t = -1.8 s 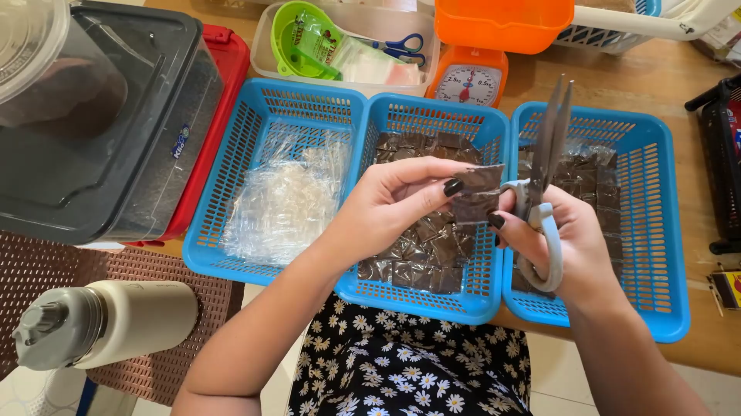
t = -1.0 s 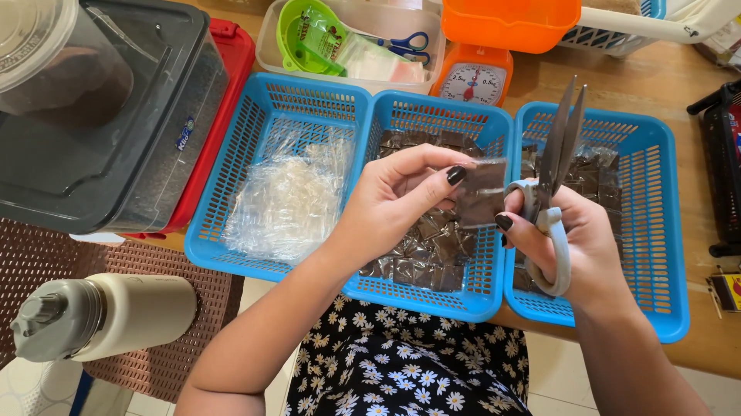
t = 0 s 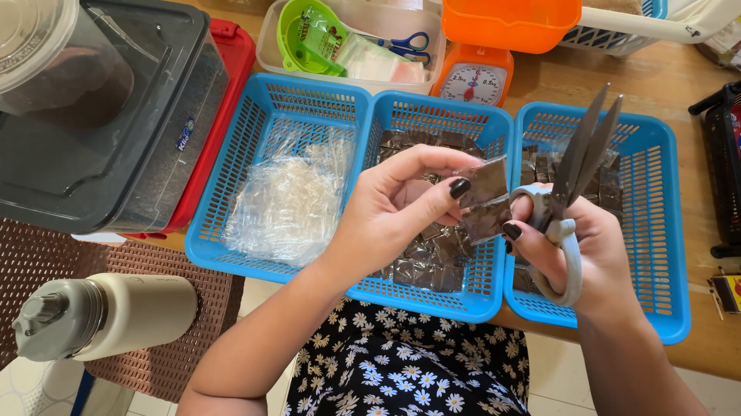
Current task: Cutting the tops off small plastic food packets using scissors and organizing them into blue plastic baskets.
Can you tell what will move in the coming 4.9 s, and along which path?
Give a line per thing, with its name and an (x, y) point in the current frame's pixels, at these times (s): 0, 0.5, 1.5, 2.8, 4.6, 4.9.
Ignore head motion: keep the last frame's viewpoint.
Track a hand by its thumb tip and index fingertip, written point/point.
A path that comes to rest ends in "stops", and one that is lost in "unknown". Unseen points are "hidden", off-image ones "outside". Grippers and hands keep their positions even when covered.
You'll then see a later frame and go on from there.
grey-handled scissors: (557, 206) (553, 212) (549, 209) (533, 185) (523, 208) (523, 208)
pair of brown packets: (485, 199) (487, 206) (489, 214) (474, 213) outside outside
left hand: (456, 189)/(476, 169) (464, 200)/(474, 193) (469, 214)/(479, 200) (458, 200)/(467, 196) outside outside
right hand: (512, 226)/(519, 221) (508, 229)/(515, 222) (507, 222)/(514, 224) (495, 209)/(498, 201) (502, 235)/(504, 225) (502, 234)/(503, 228)

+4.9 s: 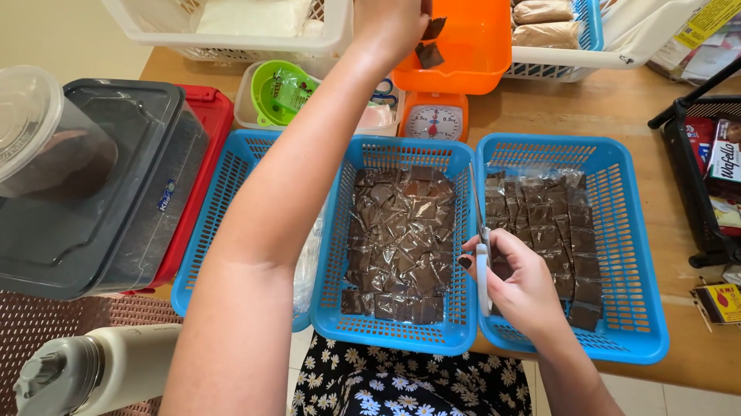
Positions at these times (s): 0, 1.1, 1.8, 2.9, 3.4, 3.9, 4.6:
grey-handled scissors: (483, 236) (530, 231) (630, 256) (523, 288) (491, 241) (486, 230) (453, 303)
long strip of brown packets: hidden hidden (576, 266) (429, 239) (410, 276) (407, 262) (385, 253)
left hand: (417, 8)/(421, 15) (426, 48)/(427, 40) (553, 270)/(565, 273) (423, 243)/(426, 231) (415, 292)/(425, 266) (394, 280)/(408, 267) (389, 275)/(396, 248)
right hand: (466, 262)/(467, 256) (511, 254)/(506, 246) (606, 275)/(599, 260) (522, 338)/(490, 304) (445, 268)/(452, 252) (450, 262)/(455, 249) (475, 359)/(470, 343)

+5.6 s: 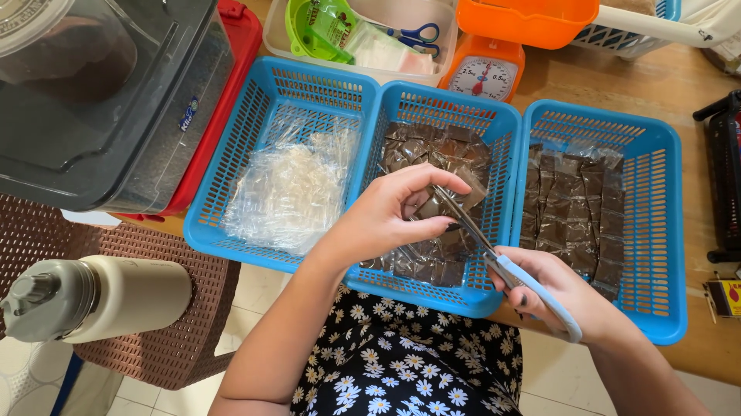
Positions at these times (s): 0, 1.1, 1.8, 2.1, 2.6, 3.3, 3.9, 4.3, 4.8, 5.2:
grey-handled scissors: (496, 258) (494, 258) (493, 258) (492, 259) (484, 257) (480, 256) (482, 249) (498, 221) (535, 192) (533, 206)
long strip of brown packets: (447, 202) (448, 206) (451, 213) (450, 213) (450, 218) (452, 224) (450, 225) (450, 235) (465, 220) (451, 204)
left hand: (447, 224)/(466, 195) (453, 233)/(470, 201) (456, 241)/(469, 205) (454, 241)/(466, 201) (456, 245)/(468, 205) (456, 249)/(471, 208) (461, 250)/(480, 200) (464, 252)/(484, 184) (461, 241)/(474, 204) (449, 227)/(460, 202)
right hand: (514, 295)/(501, 294) (519, 298)/(500, 296) (519, 303)/(508, 298) (517, 304)/(509, 299) (513, 303)/(495, 296) (505, 297)/(486, 293) (499, 287)/(478, 283) (478, 247)/(476, 246) (501, 211)/(499, 212) (538, 256)/(504, 229)

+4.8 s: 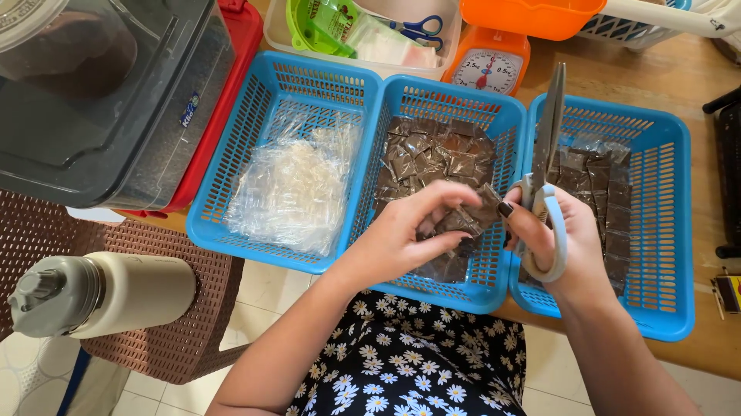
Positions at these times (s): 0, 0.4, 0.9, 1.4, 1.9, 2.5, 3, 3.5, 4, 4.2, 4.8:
grey-handled scissors: (540, 187) (537, 202) (510, 251) (507, 250) (508, 249) (509, 251) (508, 253) (506, 253) stops
long strip of brown packets: (468, 216) (454, 201) (449, 202) (447, 204) (447, 204) (447, 206) (450, 211) (451, 216) (451, 221) stops
left hand: (464, 238)/(478, 200) (452, 223)/(463, 198) (451, 229)/(464, 194) (450, 231)/(465, 196) (450, 232)/(466, 197) (450, 233)/(466, 198) (454, 238)/(469, 202) (456, 242)/(473, 204) (458, 246)/(475, 209) (461, 249)/(477, 210) (463, 253)/(476, 202)
right hand: (505, 207)/(503, 208) (542, 253)/(508, 226) (535, 305)/(524, 287) (536, 301)/(526, 286) (538, 303)/(527, 286) (534, 299)/(532, 288) (536, 302)/(531, 288) (538, 305)/(526, 289) stops

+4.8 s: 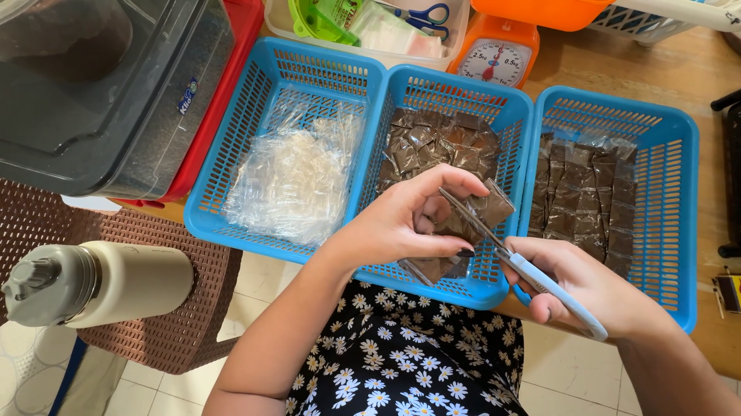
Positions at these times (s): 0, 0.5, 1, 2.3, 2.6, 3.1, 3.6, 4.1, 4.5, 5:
grey-handled scissors: (508, 254) (509, 256) (507, 253) (502, 242) (553, 219) (554, 211) (559, 189) (550, 175) (537, 177) (540, 186)
long strip of brown packets: (457, 221) (458, 222) (457, 221) (459, 221) (456, 205) (457, 205) (454, 214) (435, 228) (429, 205) (430, 204)
single brown packet: hidden hidden hidden hidden hidden hidden (490, 185) (489, 205) stops
left hand: (467, 249)/(481, 198) (464, 246)/(476, 195) (465, 244)/(478, 193) (468, 244)/(485, 193) (456, 227)/(470, 179) (453, 224)/(462, 175) (458, 236)/(474, 177) (459, 229)/(473, 194) (470, 197)/(469, 200) (476, 203)/(472, 199)
right hand: (544, 307)/(525, 289) (545, 312)/(523, 291) (540, 304)/(525, 288) (534, 292)/(507, 278) (579, 273)/(534, 257) (543, 243)/(524, 236) (511, 202)/(520, 180) (509, 192)/(512, 197) (498, 197)/(498, 196) (499, 207)/(502, 202)

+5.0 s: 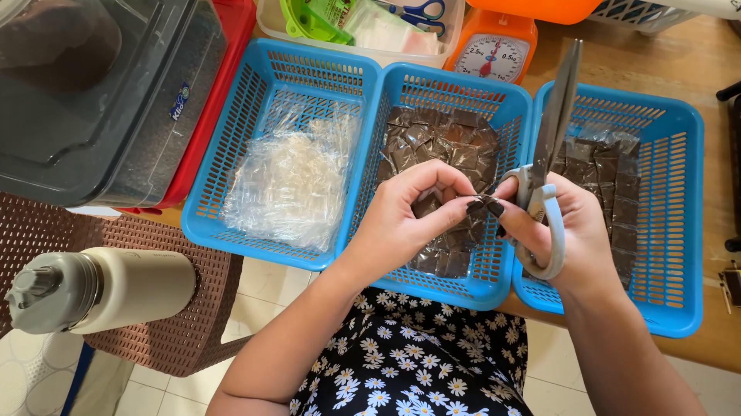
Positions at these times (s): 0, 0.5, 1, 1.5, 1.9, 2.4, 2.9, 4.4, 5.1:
grey-handled scissors: (538, 185) (544, 180) (600, 175) (571, 202) (568, 204) (579, 193) (539, 185) (593, 158) (548, 216)
long strip of brown packets: (426, 206) (420, 198) (409, 134) outside outside outside (488, 190) (479, 199) (431, 195)
single brown packet: (482, 205) (480, 197) (501, 81) outside hidden hidden hidden hidden hidden
left hand: (472, 205)/(469, 200) (457, 190)/(467, 181) (476, 63)/(487, 61) outside outside outside (479, 163)/(519, 132) (459, 229)/(472, 171) (441, 204)/(452, 183)
right hand: (498, 207)/(500, 202) (504, 200)/(507, 195) (553, 191)/(551, 187) (534, 217)/(533, 209) (531, 218)/(529, 212) (540, 211)/(536, 203) (493, 205)/(498, 191) (534, 171)/(531, 171) (544, 268)/(542, 251)

